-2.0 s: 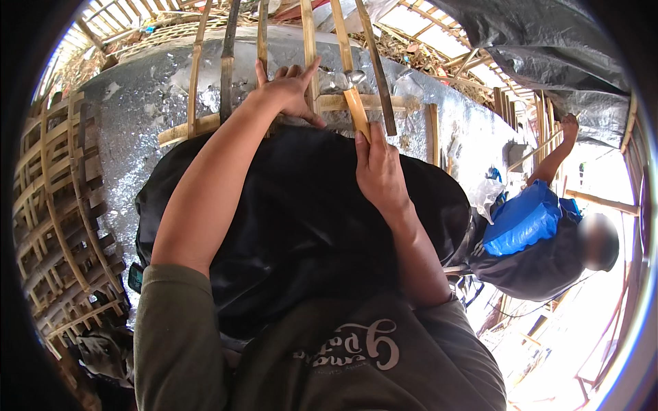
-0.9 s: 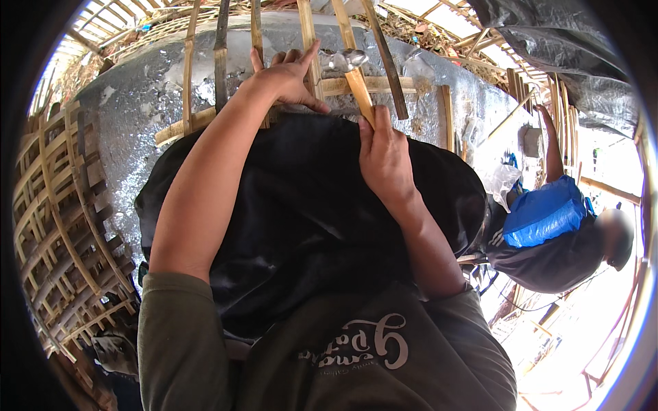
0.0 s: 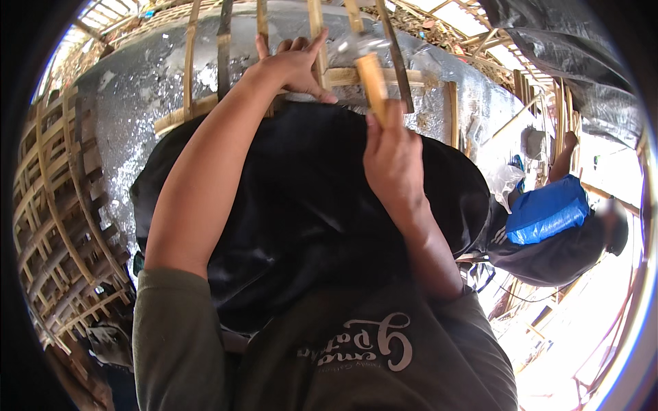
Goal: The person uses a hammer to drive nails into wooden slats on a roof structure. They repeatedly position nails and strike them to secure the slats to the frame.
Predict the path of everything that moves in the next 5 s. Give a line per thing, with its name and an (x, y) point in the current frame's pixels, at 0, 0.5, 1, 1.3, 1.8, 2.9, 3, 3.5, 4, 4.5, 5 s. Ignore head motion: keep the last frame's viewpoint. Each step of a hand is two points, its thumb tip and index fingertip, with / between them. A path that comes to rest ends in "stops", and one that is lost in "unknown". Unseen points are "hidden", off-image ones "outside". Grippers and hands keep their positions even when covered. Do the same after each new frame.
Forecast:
hammer with wooden handle: (378, 98) (371, 98) (369, 96) (385, 87) (387, 84) (397, 102) (376, 99) (393, 98) (425, 70) (382, 53) (376, 63)
bamboo slat frame: (292, 18) (291, 23) (290, 27) (292, 25) (291, 27) (293, 41) (295, 44) (295, 48) (293, 47) (292, 36) (292, 32)
right hand: (368, 113)/(382, 108) (365, 114)/(380, 105) (361, 112)/(377, 103) (365, 111)/(380, 102) (369, 106)/(387, 103) (371, 114)/(388, 111) (372, 116)/(388, 112) (370, 106)/(386, 96) (392, 70)/(413, 73) (347, 75)/(392, 63) (345, 77)/(384, 66)

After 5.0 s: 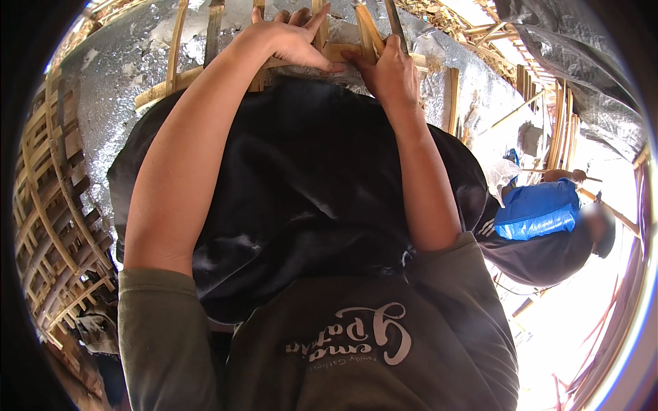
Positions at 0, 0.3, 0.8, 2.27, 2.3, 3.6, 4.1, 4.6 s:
hammer with wooden handle: (379, 44) (379, 46) (377, 46) (370, 89) (381, 86) (441, 59) (389, 77) (362, 80)
bamboo slat frame: (291, 6) (292, 7) (291, 9) hidden hidden (324, 33) (325, 32) (317, 32)
right hand: (344, 56)/(387, 48) (345, 56)/(387, 50) (344, 55)/(386, 51) (364, 102)/(378, 101) (369, 97)/(384, 97) (399, 75)/(407, 82) (374, 86)/(388, 87) (365, 95)/(378, 97)

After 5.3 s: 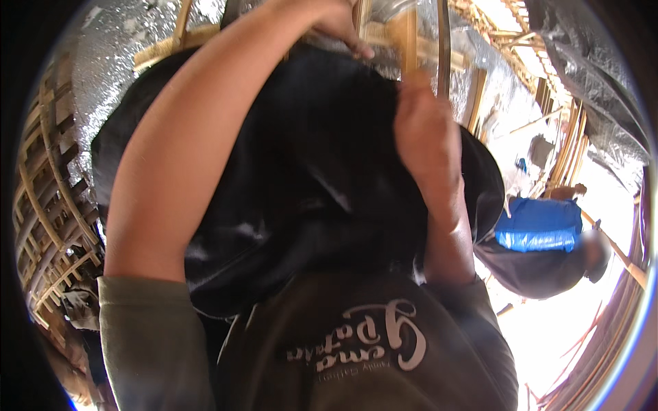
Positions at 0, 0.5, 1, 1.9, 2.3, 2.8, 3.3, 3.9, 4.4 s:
hammer with wooden handle: (410, 66) (413, 69) (410, 73) (446, 67) (497, 80) (402, 70) (439, 64) (419, 66) (412, 64)
bamboo slat frame: (362, 12) (362, 14) (362, 16) (362, 13) (360, 15) (356, 13) (365, 14) (360, 14) (368, 33)
right hand: (415, 73)/(435, 74) (420, 81)/(426, 88) (423, 87)/(448, 83) (428, 74)/(434, 82) (444, 78)/(445, 84) (403, 85)/(417, 87) (416, 75)/(424, 79) (420, 79)/(427, 87) (406, 69)/(414, 76)

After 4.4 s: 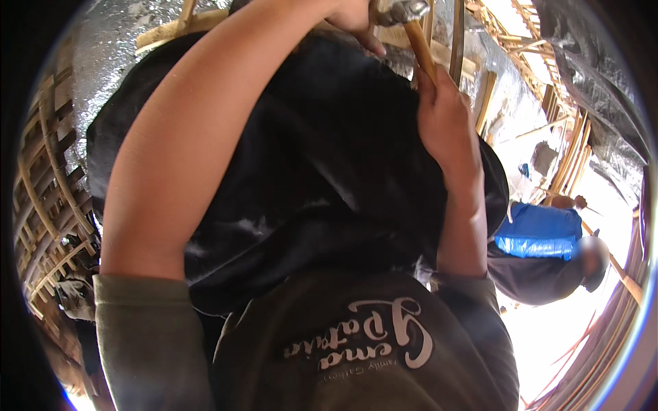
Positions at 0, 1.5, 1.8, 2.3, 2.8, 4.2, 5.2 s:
hammer with wooden handle: (426, 64) (400, 64) (404, 62) (414, 83) (415, 89) (418, 95) (433, 97)
bamboo slat frame: (380, 29) outside outside outside outside outside outside
left hand: (378, 56)/outside outside outside (308, 3)/outside outside outside (261, 10)/outside
right hand: (419, 69)/(427, 76) (392, 65)/(402, 64) (396, 60)/(397, 60) (411, 61)/(400, 71) (414, 64)/(403, 75) (411, 76)/(401, 88) (418, 79)/(414, 85)

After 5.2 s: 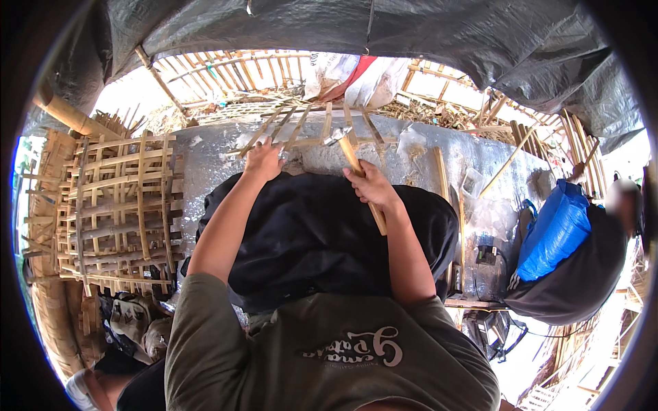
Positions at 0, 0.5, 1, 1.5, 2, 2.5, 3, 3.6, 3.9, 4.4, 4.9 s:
hammer with wooden handle: (361, 176) (404, 136) (349, 123) (347, 135) (346, 141) (347, 141) (354, 143) (359, 146) (355, 145) (347, 149) (345, 145)
bamboo slat frame: (313, 125) (312, 126) (312, 124) (314, 124) (314, 120) (314, 118) (318, 117) (319, 117) (316, 117) (310, 105) (303, 103)
left hand: (282, 162)/(278, 143) (280, 163)/(278, 145) (279, 166)/(277, 146) (276, 173)/(275, 152) (259, 298)/(260, 292) (246, 338)/(253, 338) (283, 274)/(285, 277) (304, 122)/(298, 131) (304, 121)/(296, 130) (294, 113)/(288, 118) (287, 113)/(280, 117)
right hand: (343, 169)/(351, 176) (385, 128)/(400, 134) (340, 122)/(349, 119) (340, 133)/(346, 131) (339, 138)/(344, 136) (342, 138)/(347, 135) (348, 140)/(352, 136) (352, 144)/(357, 141) (350, 144)/(356, 141) (342, 149)/(347, 142) (339, 145)/(345, 139)

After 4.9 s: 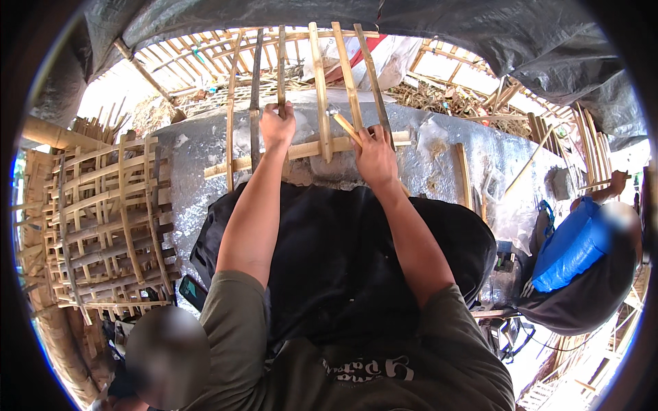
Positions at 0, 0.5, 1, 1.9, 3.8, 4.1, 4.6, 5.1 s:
hammer with wooden handle: (361, 143) (360, 145) (358, 143) (370, 142) (360, 165) (359, 163) stops
left hand: (289, 103)/(279, 108) (287, 106)/(281, 110) (308, 99)/(302, 94) (326, 80)/(333, 92) stops
right hand: (355, 143)/(360, 135) (353, 143)/(359, 136) (354, 145)/(359, 136) (362, 138)/(371, 134) (356, 173)/(366, 163) (356, 171)/(365, 162) (358, 168)/(367, 163) (360, 166)/(368, 162)

